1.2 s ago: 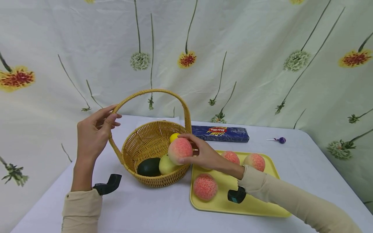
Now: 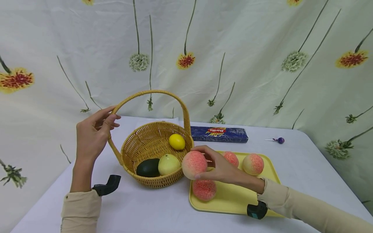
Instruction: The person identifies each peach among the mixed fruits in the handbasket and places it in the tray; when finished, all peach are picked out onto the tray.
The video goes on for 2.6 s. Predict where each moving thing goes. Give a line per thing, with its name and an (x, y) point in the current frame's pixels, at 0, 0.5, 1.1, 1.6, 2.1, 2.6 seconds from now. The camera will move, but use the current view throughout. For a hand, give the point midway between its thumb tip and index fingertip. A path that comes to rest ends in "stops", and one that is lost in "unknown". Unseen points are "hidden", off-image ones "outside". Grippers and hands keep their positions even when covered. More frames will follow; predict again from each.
pink peach: (194, 165) (204, 169) (220, 172) (226, 178) (230, 182) (232, 186)
right hand: (186, 162) (195, 165) (212, 169) (219, 174) (222, 179) (224, 182)

